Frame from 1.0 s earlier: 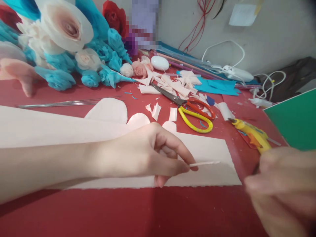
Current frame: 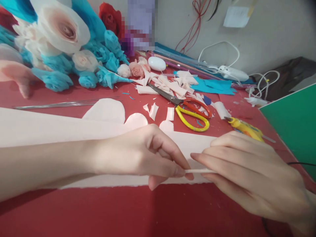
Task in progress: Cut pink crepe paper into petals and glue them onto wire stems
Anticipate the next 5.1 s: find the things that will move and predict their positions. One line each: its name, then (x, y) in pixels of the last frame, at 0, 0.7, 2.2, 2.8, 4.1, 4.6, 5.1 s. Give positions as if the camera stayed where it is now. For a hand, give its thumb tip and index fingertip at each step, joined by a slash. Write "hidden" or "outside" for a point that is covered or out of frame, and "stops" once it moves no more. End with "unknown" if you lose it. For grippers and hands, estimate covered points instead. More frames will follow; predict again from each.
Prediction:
wire stem with pink wrapped tip: (192, 171) (190, 176) (214, 117) (212, 120) (229, 151) (228, 142) (218, 151)
right hand: (208, 169)/(195, 163) (206, 178)/(192, 171) (222, 121)/(206, 132) (220, 125)/(205, 137) (222, 146)/(206, 163) unknown

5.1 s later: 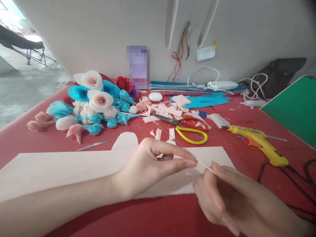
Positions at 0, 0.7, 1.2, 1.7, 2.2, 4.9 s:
wire stem with pink wrapped tip: (197, 159) (192, 177) (190, 175) (190, 180) (194, 170) (212, 154)
left hand: (195, 164)/(199, 168) (180, 139)/(180, 143) (184, 147)/(178, 150) (166, 120)/(171, 120) (163, 123)/(157, 125) unknown
right hand: (207, 163)/(220, 214) (207, 172)/(242, 200) (201, 173)/(193, 195) (213, 181)/(192, 166) (208, 173)/(202, 175) (206, 151)/(204, 161)

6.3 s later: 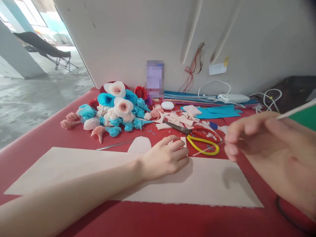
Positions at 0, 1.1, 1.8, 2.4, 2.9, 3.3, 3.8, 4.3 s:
wire stem with pink wrapped tip: (247, 132) (236, 123) (214, 158) (218, 168) (213, 160) (214, 161) (216, 161) (215, 164)
small pink crepe paper petal: hidden hidden (195, 140) (216, 155) (207, 148) (201, 147) (201, 149) (202, 151)
left hand: (184, 157)/(183, 158) (183, 157)/(183, 159) (195, 136)/(192, 134) (216, 159)/(227, 172) (209, 148)/(207, 157) (211, 151)/(206, 159) (216, 155)/(223, 179) (218, 158)/(215, 174)
right hand: (255, 118)/(243, 135) (227, 125)/(217, 132) (211, 157)/(206, 181) (214, 167)/(207, 197) (209, 163)/(207, 184) (212, 165)/(210, 186) (216, 164)/(211, 188) (212, 167)/(212, 190)

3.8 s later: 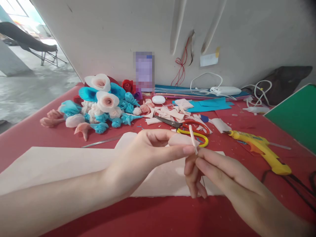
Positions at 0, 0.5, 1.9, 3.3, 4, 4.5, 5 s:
wire stem with pink wrapped tip: (197, 153) (196, 156) (193, 155) (192, 159) (196, 165) (187, 155) (184, 153)
small pink crepe paper petal: (183, 142) (184, 144) (181, 147) (182, 162) (184, 168) (180, 159) (178, 160)
left hand: (195, 147)/(199, 171) (197, 150)/(193, 166) (188, 149)/(183, 163) (186, 149)/(179, 155) (181, 155)/(182, 157) (180, 151)/(181, 159) (181, 152)/(184, 157)
right hand: (195, 156)/(190, 180) (193, 160)/(191, 182) (190, 159)/(183, 174) (193, 165)/(189, 181) (197, 168)/(197, 183) (186, 158)/(187, 168) (184, 155)/(196, 173)

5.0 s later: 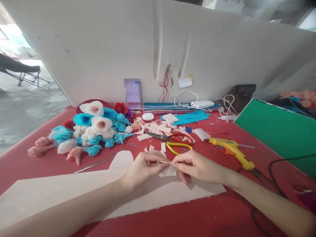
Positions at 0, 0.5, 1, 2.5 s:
wire stem with pink wrapped tip: (172, 164) (174, 201) (160, 211) (185, 170)
small pink crepe paper petal: (168, 170) (162, 195) (152, 211) (172, 173)
yellow hot glue gun: (232, 148) (232, 148) (232, 148) (224, 140)
left hand: (169, 164)/(172, 167) (164, 186)/(167, 187) (161, 220)/(171, 214) (171, 167)/(171, 180)
right hand: (172, 165)/(183, 180) (172, 159)/(166, 175) (174, 158)/(168, 157) (223, 145)/(226, 148)

